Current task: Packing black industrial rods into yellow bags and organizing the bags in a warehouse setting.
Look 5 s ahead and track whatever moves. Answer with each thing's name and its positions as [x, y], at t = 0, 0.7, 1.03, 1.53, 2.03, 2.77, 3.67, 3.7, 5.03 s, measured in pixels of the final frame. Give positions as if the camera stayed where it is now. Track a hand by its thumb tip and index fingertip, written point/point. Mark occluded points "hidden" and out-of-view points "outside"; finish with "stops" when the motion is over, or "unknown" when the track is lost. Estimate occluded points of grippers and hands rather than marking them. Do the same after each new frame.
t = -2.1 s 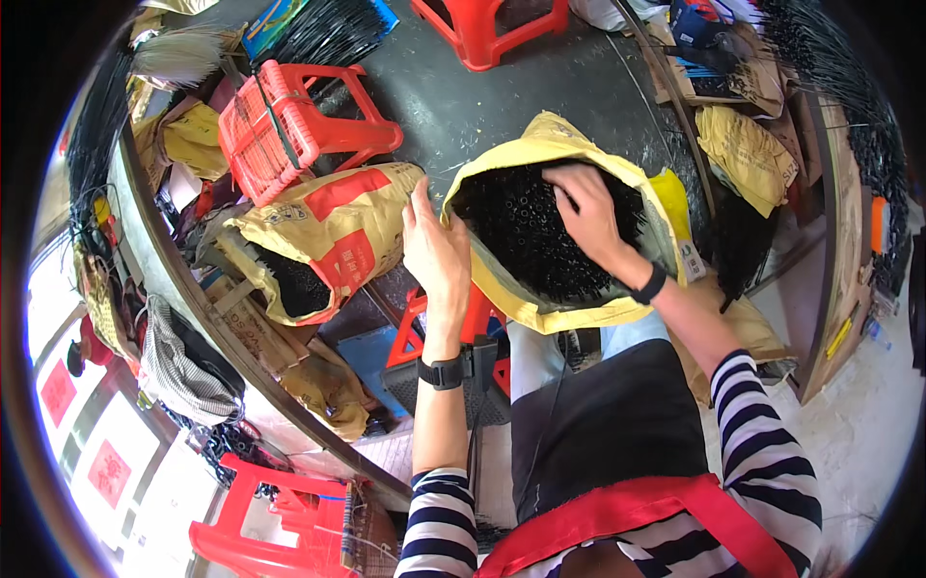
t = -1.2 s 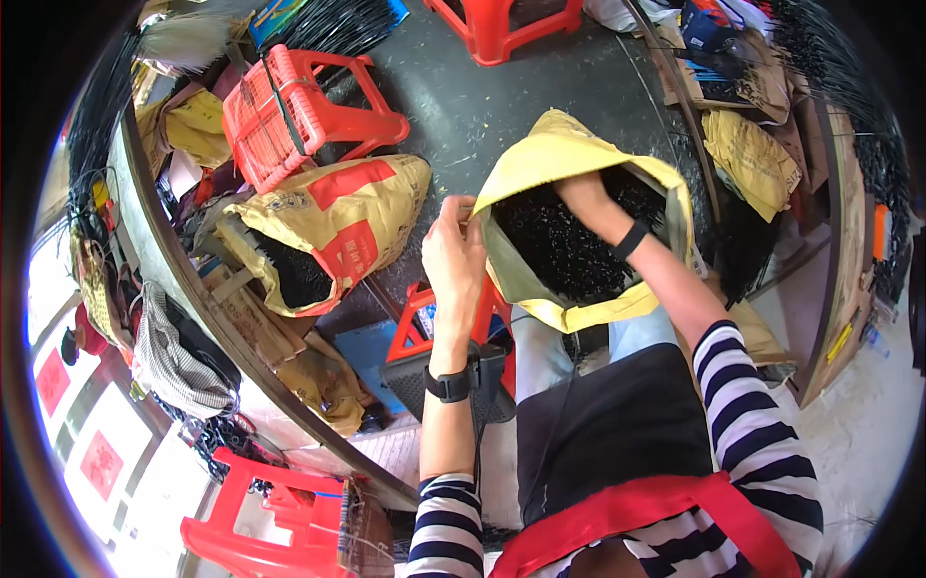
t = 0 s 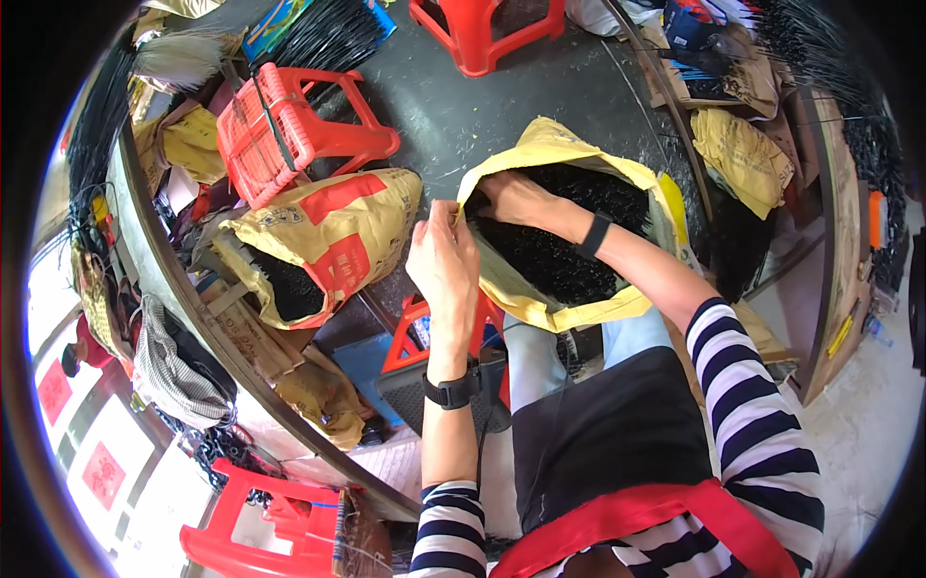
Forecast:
yellow woven sack of black rods with blue lettering: [567, 228] [585, 236] [580, 230] [575, 230] [584, 227] [581, 226] [598, 218] [595, 219] [591, 207]
left hand: [460, 221]/[455, 212] [476, 228]/[475, 219] [451, 221]/[450, 210] [468, 215]/[453, 205] [488, 258]/[481, 258] [525, 251]/[522, 246] [529, 110]/[532, 104] [527, 111]/[530, 104] [497, 244]/[495, 229]
right hand: [487, 206]/[471, 188] [498, 229]/[499, 224] [521, 270]/[512, 262] [507, 199]/[499, 176] [504, 219]/[499, 208] [506, 238]/[499, 233] [648, 250]/[633, 233] [657, 247]/[640, 227] [649, 264]/[652, 251]

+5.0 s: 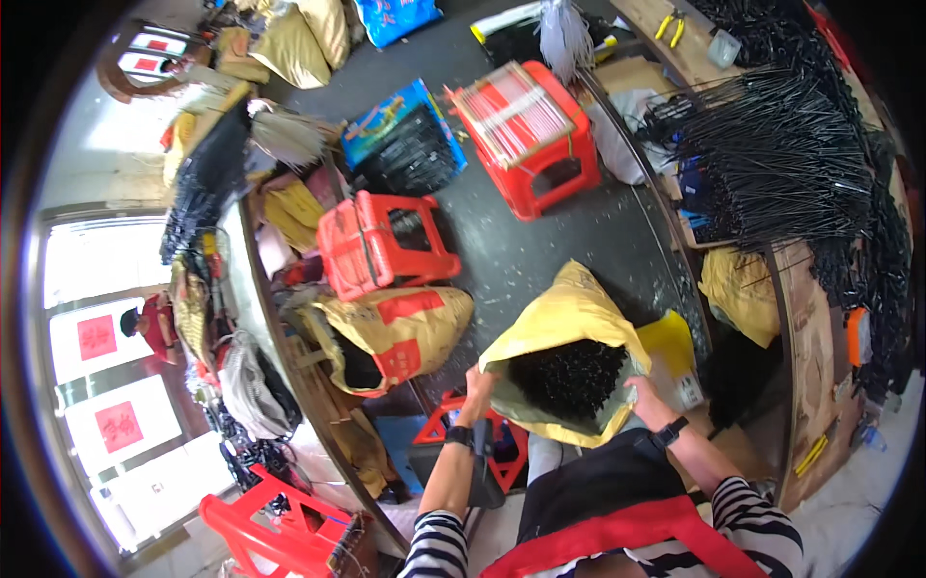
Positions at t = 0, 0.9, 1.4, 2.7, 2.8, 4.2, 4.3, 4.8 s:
yellow woven sack of black rods with blue lettering: [564, 355] [529, 357] [543, 347] [531, 349] [550, 347] [553, 352] [568, 358] [564, 351]
left hand: [493, 378]/[494, 367] [497, 336]/[490, 342] [487, 348]/[483, 340] [551, 294]/[558, 294] [567, 320]/[573, 319] [474, 355]/[479, 353] [506, 368]/[502, 366] [488, 352]/[493, 356]
right hand: [609, 397]/[613, 388] [601, 366]/[605, 353] [598, 314]/[607, 316] [585, 330]/[579, 319] [585, 342]/[593, 334] [628, 379]/[624, 377] [629, 385]/[626, 381] [609, 384]/[610, 382]

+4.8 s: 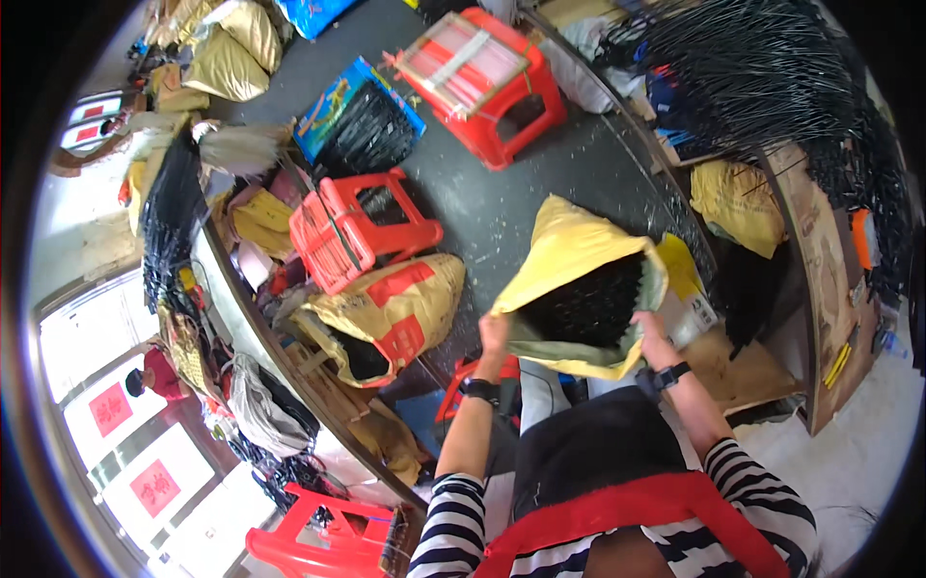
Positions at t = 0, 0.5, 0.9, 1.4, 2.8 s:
yellow woven sack of black rods with blue lettering: [579, 292] [510, 307] [521, 309] [494, 298] [518, 297]
left hand: [500, 307]/[507, 310] [456, 300]/[449, 309] [471, 312]/[466, 298] [517, 337]/[516, 331] [537, 359]/[530, 351]
right hand: [631, 320]/[631, 317] [557, 364]/[555, 351] [557, 327]/[555, 334] [625, 369]/[620, 375] [829, 325]/[825, 324]

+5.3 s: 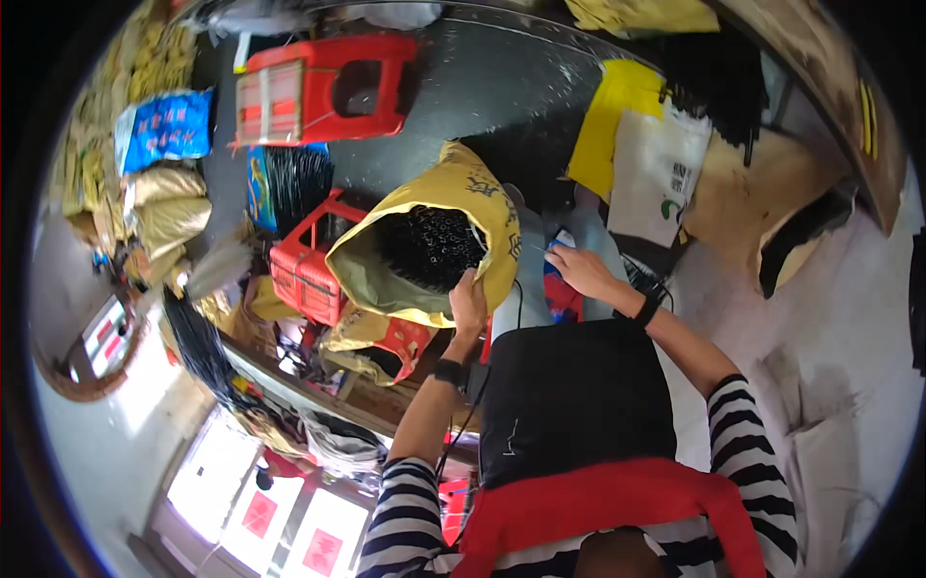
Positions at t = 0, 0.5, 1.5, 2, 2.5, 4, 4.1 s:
yellow woven sack of black rods with blue lettering: [428, 240] [436, 237] [415, 236] [421, 231] [420, 231] [377, 274] [380, 275]
small metal thread snips: [550, 253] [518, 274] [501, 269] [508, 284] hidden [396, 256] [396, 255]
left hand: [478, 274]/[479, 276] [472, 291]/[466, 287] [480, 294]/[474, 297] [502, 301]/[499, 301] [485, 307]/[473, 313] [347, 282]/[318, 278] [343, 277]/[318, 270]
right hand: [550, 257]/[554, 255] [522, 281]/[530, 282] [513, 278]/[516, 268] [504, 278]/[501, 284] [494, 287]/[496, 290] [400, 257]/[409, 254] [401, 257]/[410, 253]

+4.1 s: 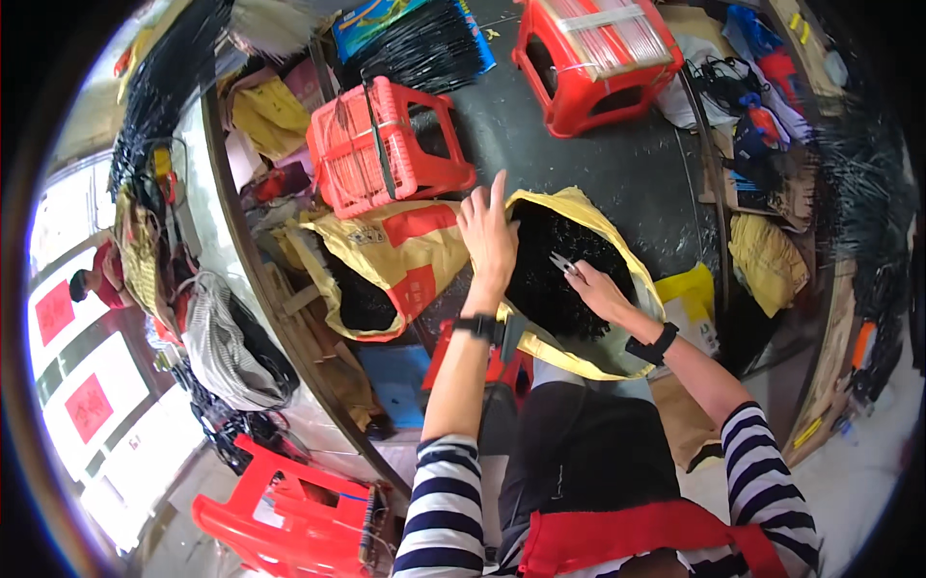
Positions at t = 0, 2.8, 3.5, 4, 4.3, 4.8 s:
yellow woven sack of black rods with blue lettering: [573, 282] [567, 267] [569, 266] [589, 288] [611, 295] hidden
small metal thread snips: [566, 266] [499, 232] [500, 226] [756, 375] [813, 421] [837, 458]
left hand: [508, 223]/[500, 189] [509, 298]/[512, 288] [506, 302]/[509, 286] [502, 282]/[496, 251] [610, 332]/[620, 325] [655, 366]/[680, 345]
right hand: [577, 277]/[578, 279] [539, 262]/[536, 251] [537, 271]/[530, 266] [745, 349]/[742, 344] [811, 404]/[803, 399] [765, 527]/[765, 518]

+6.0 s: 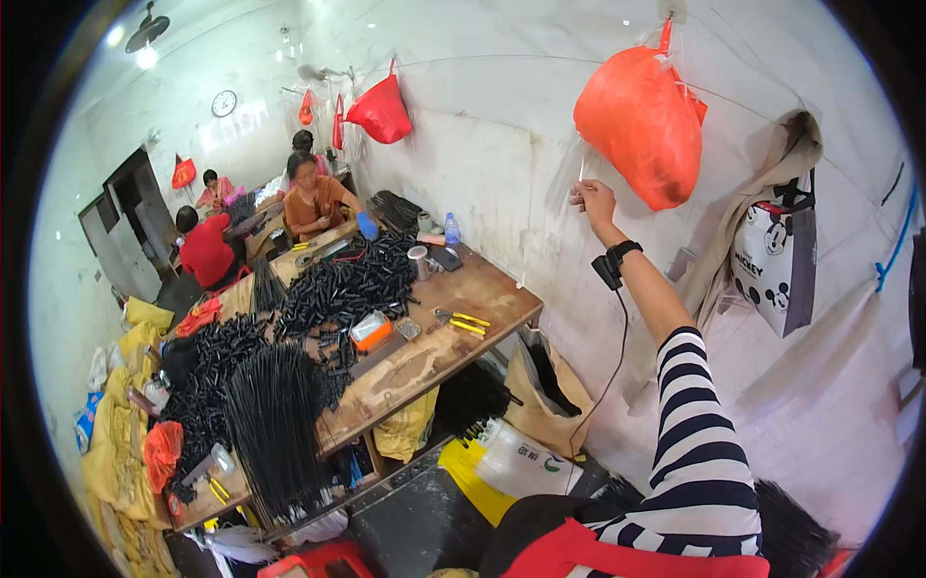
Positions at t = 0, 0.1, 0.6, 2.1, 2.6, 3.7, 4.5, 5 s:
yellow woven sack of black rods with blue lettering: [454, 574] outside outside outside outside outside outside outside
thin white plastic tie strip: [582, 176] [578, 215] hidden outside [482, 575] [495, 577] outside hidden
left hand: [472, 540]/[458, 532] [474, 543]/[461, 535] outside outside outside outside/[492, 577] outside outside
right hand: [580, 182]/[579, 180] [578, 215]/[587, 199] [492, 496]/[491, 497] outside outside [491, 570]/[493, 563] outside outside

